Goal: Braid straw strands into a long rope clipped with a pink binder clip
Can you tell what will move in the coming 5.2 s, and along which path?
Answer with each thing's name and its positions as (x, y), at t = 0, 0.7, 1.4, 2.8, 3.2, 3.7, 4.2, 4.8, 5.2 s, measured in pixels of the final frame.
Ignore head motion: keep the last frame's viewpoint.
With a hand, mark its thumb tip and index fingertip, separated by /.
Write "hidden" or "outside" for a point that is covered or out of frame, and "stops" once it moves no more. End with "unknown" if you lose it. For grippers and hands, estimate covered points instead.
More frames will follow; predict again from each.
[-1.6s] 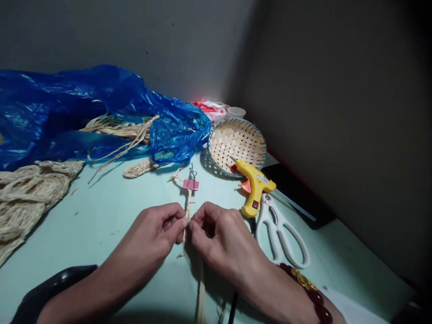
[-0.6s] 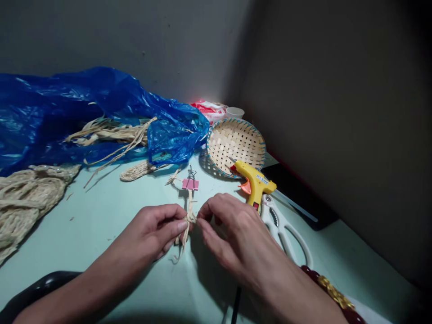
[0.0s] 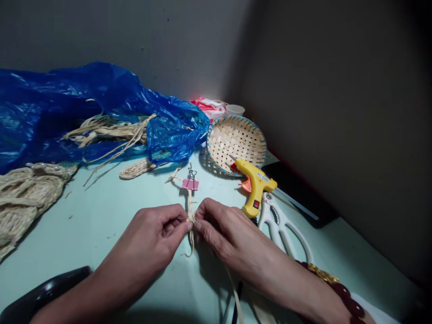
left hand: (194, 220)/(183, 239) (195, 221)/(186, 242) (195, 217)/(189, 233) (189, 217)/(173, 239) (187, 242)/(194, 248) (184, 218)/(185, 220) (195, 223)/(187, 242) (193, 224)/(181, 245) (196, 222)/(184, 236)
right hand: (196, 219)/(202, 232) (207, 232)/(197, 236) (200, 220)/(195, 213) (195, 223)/(198, 237) (191, 222)/(185, 236) (192, 220)/(189, 229) (207, 237)/(196, 233) (199, 237)/(196, 249) (197, 249)/(189, 256)

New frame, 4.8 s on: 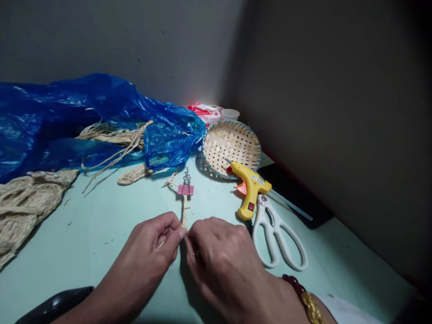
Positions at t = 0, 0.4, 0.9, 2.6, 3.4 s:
left hand: (189, 228)/(177, 248) (191, 225)/(180, 240) (189, 226)/(183, 237) (193, 229)/(186, 239) (190, 227)/(182, 246)
right hand: (194, 240)/(192, 253) (191, 252)/(184, 259) (185, 231)/(186, 232) (190, 229)/(192, 243) (198, 231)/(202, 248)

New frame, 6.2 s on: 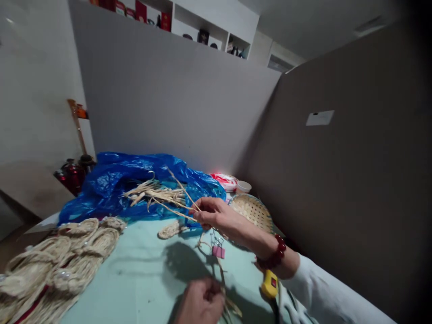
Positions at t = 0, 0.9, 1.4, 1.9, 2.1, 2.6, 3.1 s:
long thin straw strand: (194, 209) (242, 279) (243, 312) outside outside (321, 298) (345, 312)
left hand: (226, 294)/(225, 305) (232, 293)/(224, 304) (234, 293)/(224, 302) (231, 291)/(223, 308) (229, 292)/(222, 303) (227, 293)/(223, 297) (229, 298)/(220, 290)
right hand: (191, 217)/(194, 218) (248, 290)/(251, 306) (247, 310)/outside outside (297, 323)/outside (343, 279)/(343, 312) (358, 291)/(355, 319)

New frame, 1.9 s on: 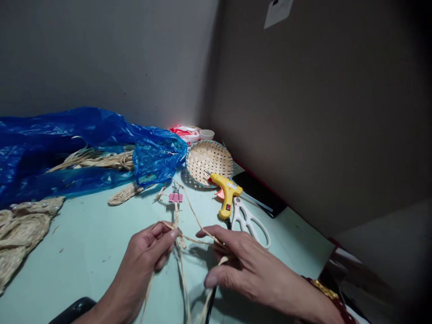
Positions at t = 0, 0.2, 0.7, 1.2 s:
long thin straw strand: (211, 240) (226, 239) (254, 206) (272, 209)
left hand: (180, 227)/(176, 240) (179, 228)/(176, 237) (179, 229)/(179, 232) (182, 232)/(177, 228)
right hand: (203, 278)/(201, 253) (231, 231)/(232, 262) (271, 187)/(268, 211) (283, 192)/(277, 212)

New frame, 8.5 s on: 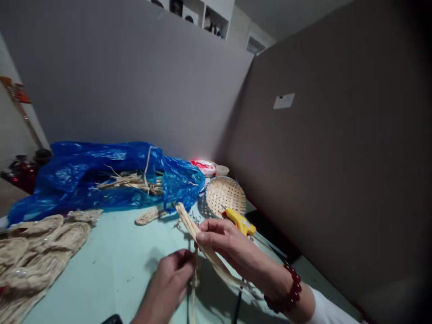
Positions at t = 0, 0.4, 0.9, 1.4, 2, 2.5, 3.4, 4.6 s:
thick straw bundle: (206, 248) (214, 286) (208, 293) (226, 276) (282, 247) (273, 214) (280, 234) (280, 234)
left hand: (202, 257)/(198, 264) (202, 254)/(199, 271) (205, 262)/(200, 273) (203, 257)/(197, 272) (203, 257)/(196, 275) unknown
right hand: (197, 240)/(201, 242) (209, 265)/(212, 275) (209, 269)/(214, 281) (220, 249)/(222, 260) (266, 223)/(265, 216) (274, 212)/(267, 213) (211, 253)/(215, 262) (205, 266)/(210, 273)

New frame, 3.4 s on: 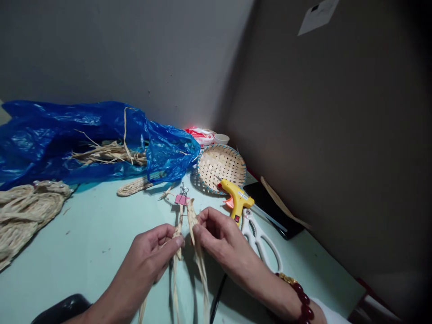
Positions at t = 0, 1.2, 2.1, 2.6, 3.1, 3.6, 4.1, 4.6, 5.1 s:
left hand: (187, 234)/(177, 250) (192, 243)/(188, 239) (184, 238)/(173, 250) (183, 233)/(180, 248) (184, 237)/(186, 239) (185, 234)/(186, 243) (185, 236)/(182, 251) (184, 238)/(184, 252) (185, 237)/(180, 254)
right hand: (192, 228)/(197, 236) (186, 241)/(191, 248) (301, 182)/(283, 174) (247, 237)/(231, 249) (197, 237)/(200, 264) (194, 245)/(210, 266) (200, 240)/(210, 259) (197, 251)/(206, 279) (194, 255)/(212, 281)

